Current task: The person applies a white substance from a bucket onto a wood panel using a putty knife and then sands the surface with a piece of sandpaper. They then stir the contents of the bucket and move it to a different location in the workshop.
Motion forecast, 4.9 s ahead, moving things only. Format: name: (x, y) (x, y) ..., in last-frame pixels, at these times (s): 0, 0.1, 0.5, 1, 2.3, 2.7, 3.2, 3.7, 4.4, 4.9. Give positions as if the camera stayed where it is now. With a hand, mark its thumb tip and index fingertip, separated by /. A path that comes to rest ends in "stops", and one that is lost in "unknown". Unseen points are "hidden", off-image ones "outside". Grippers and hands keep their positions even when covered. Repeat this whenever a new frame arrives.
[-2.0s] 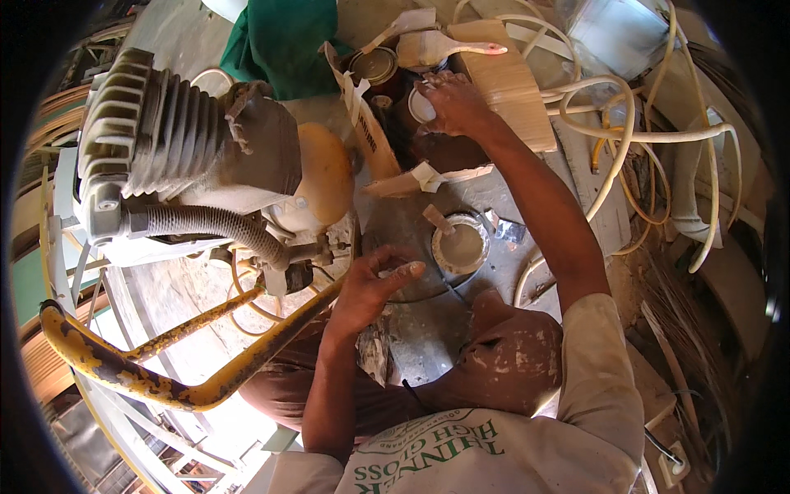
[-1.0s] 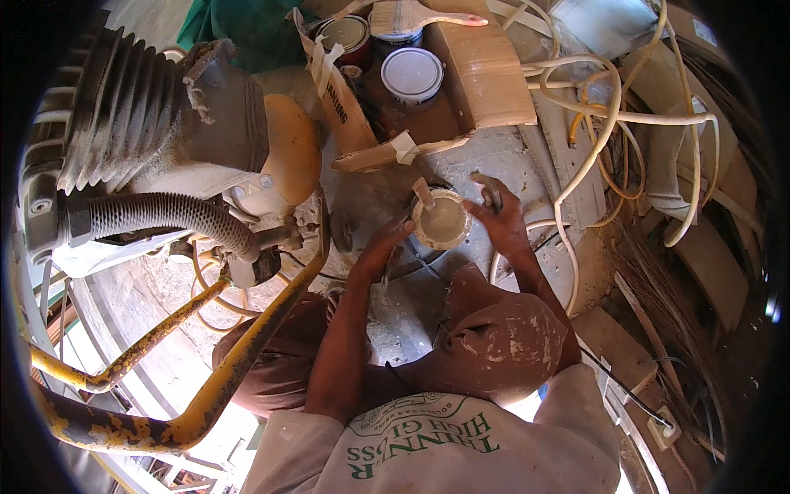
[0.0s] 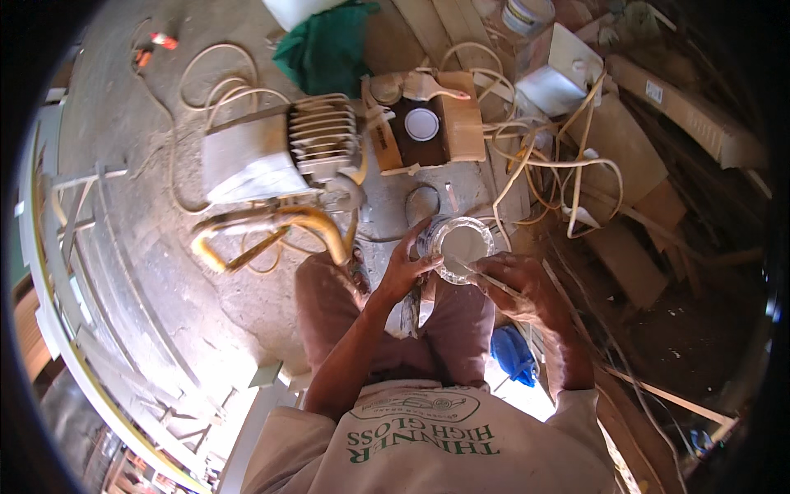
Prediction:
open can of putty: (462, 249) (467, 274) outside outside (58, 408) hidden hidden hidden hidden hidden
wooden stirring stick: (490, 279) (516, 333) hidden hidden hidden hidden hidden hidden hidden hidden
wide putty-stained scraper blade: (412, 309) (405, 336) (360, 458) (251, 493) (118, 417) (85, 380) (66, 353) (57, 345) (52, 334) (50, 326)
left hand: (441, 259)/(427, 222) (441, 283)/(421, 230) (312, 447)/(260, 331) (170, 477)/(148, 419) (77, 394)/(81, 367) (54, 357)/(61, 336) (40, 327)/(47, 306) (35, 320)/(40, 300) (31, 311)/(36, 289) (30, 305)/(35, 284)
right hand: (482, 286)/(477, 268) (496, 318)/(490, 299) outside outside (61, 401)/(62, 404) unknown

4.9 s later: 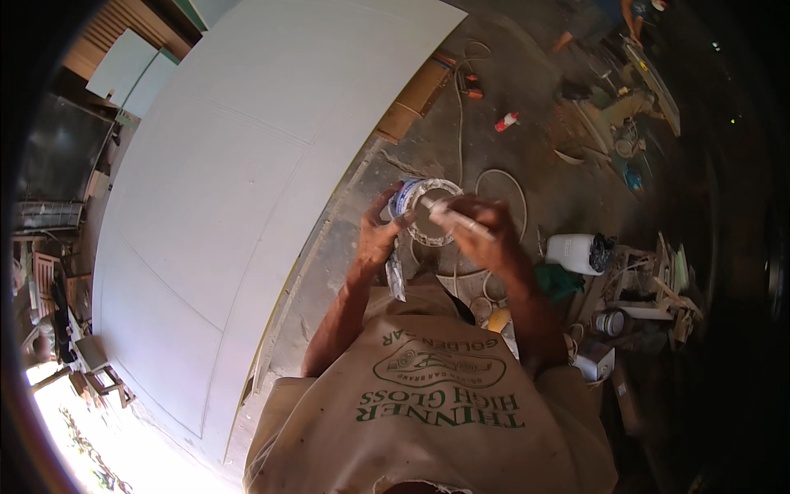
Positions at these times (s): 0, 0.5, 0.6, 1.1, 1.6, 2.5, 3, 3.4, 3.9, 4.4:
open can of putty: (428, 210) (300, 162) (294, 161) (294, 165) (292, 166) (288, 172) (285, 176) (287, 174) (285, 173) (300, 170)
wooden stirring stick: (458, 217) (338, 136) (329, 134) (315, 166) (286, 150) (298, 158) (295, 157) (296, 153) (292, 146) (303, 142)
wide putty-stained scraper blade: (396, 275) (308, 219) (308, 222) (312, 247) (267, 250) stops
narrow putty-stained scraper blade: hidden (424, 140) (392, 131) (356, 114) stops
left hand: (407, 215)/(397, 186) (281, 184)/(290, 176) (277, 182)/(285, 176) (274, 206)/(284, 208) (252, 219)/(238, 215) (328, 191)/(286, 171) (329, 191)/(285, 173) (329, 191)/(285, 173) (327, 181)/(282, 169) (340, 179)/(291, 162)
right hand: (447, 225)/(442, 214) (420, 138)/(414, 132) (395, 130)/(393, 125) (335, 142)/(325, 112) (282, 143)/(285, 155) (299, 123)/(314, 142) (292, 134)/(307, 156) (290, 112)/(304, 145) (290, 118)/(306, 137) (292, 102)/(309, 129)

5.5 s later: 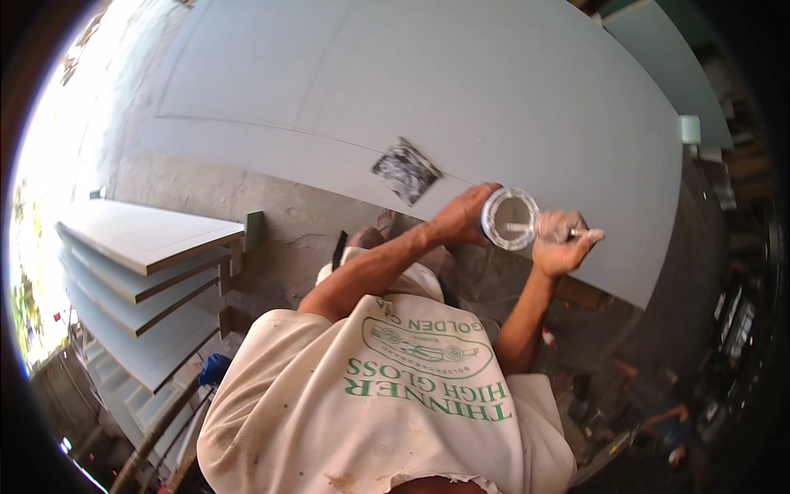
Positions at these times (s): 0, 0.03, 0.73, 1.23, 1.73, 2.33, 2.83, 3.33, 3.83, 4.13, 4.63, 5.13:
wooden stirring stick: (543, 230) (553, 226) (525, 245) (536, 231) (552, 226) (548, 228) (538, 226) (549, 231) (551, 238) (547, 234) stops
right hand: (594, 242)/(559, 243) (596, 244)/(562, 239) (563, 250)/(534, 253) (567, 243)/(540, 250) (584, 239)/(557, 237) (573, 222)/(545, 228) (585, 227)/(554, 227) (595, 246)/(561, 242) (593, 255)/(563, 249) (586, 245)/(554, 241) (580, 247)/(552, 243) (566, 233)/(538, 236)

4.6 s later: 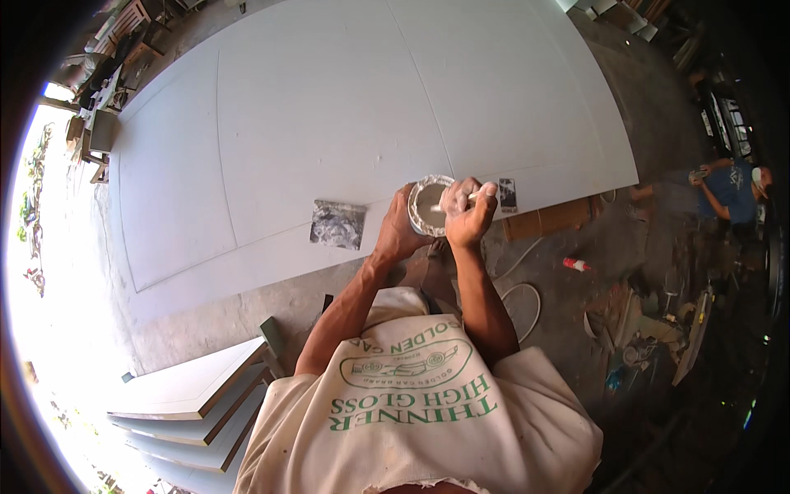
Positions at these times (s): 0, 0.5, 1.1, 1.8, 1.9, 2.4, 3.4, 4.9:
wooden stirring stick: (459, 200) (464, 194) (436, 199) (464, 200) (466, 194) (464, 192) (468, 195) (459, 193)
right hand: (502, 183)/(479, 198) (480, 181)/(464, 201) (433, 195)/(442, 200) (508, 182)/(486, 198) (510, 173)/(489, 192) (505, 168)/(488, 191) (510, 186)/(483, 197) (483, 181)/(462, 200)

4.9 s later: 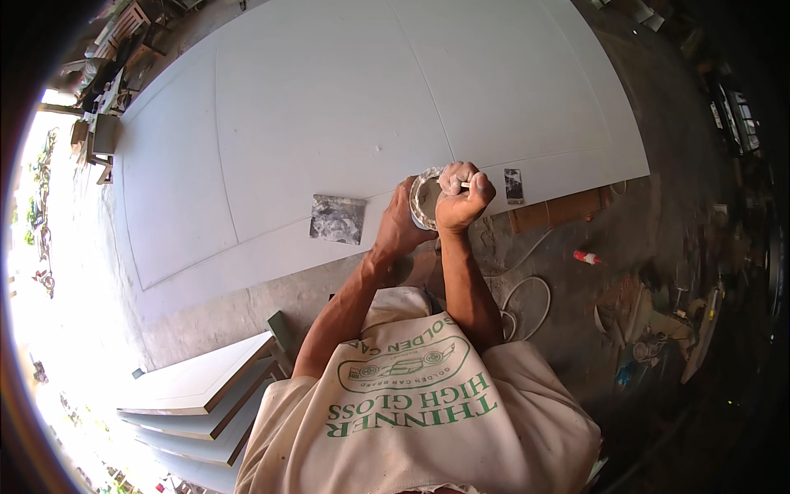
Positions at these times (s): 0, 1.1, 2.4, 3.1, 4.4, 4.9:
wooden stirring stick: (459, 184) (440, 186) (463, 200) (468, 204) (459, 205) (462, 208)
right hand: (484, 171)/(463, 191) (448, 162)/(453, 194) (499, 168)/(481, 195) (514, 172)/(488, 201) (491, 181)/(474, 202) (490, 201)/(478, 216)

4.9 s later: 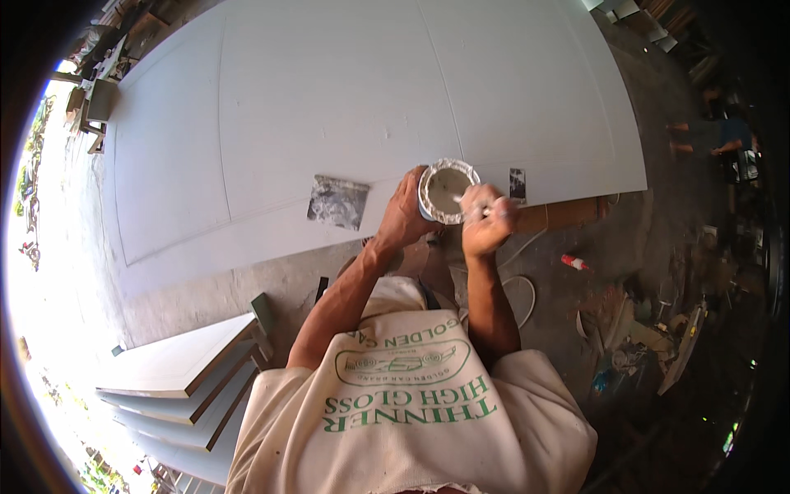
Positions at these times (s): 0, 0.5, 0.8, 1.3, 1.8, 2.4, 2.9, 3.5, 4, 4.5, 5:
wooden stirring stick: (475, 206) (472, 199) (477, 199) (475, 195) (505, 205) (468, 203) (457, 188) (466, 177) (480, 170) (487, 183) (483, 191)
left hand: (446, 220)/(430, 169) (444, 221)/(430, 168) (444, 224)/(428, 157) (445, 224)/(432, 166) (447, 243)/(412, 178) (449, 224)/(443, 172) (446, 223)/(440, 172) (451, 220)/(437, 169) stops
right hand: (506, 202)/(489, 215) (505, 180)/(494, 204) (530, 202)/(502, 216) (496, 175)/(486, 198) (572, 222)/(534, 218) (490, 197)/(484, 215) (457, 183)/(461, 188) (483, 170)/(476, 187) (524, 150)/(498, 176) (531, 166)/(504, 190) (529, 162)/(508, 190)

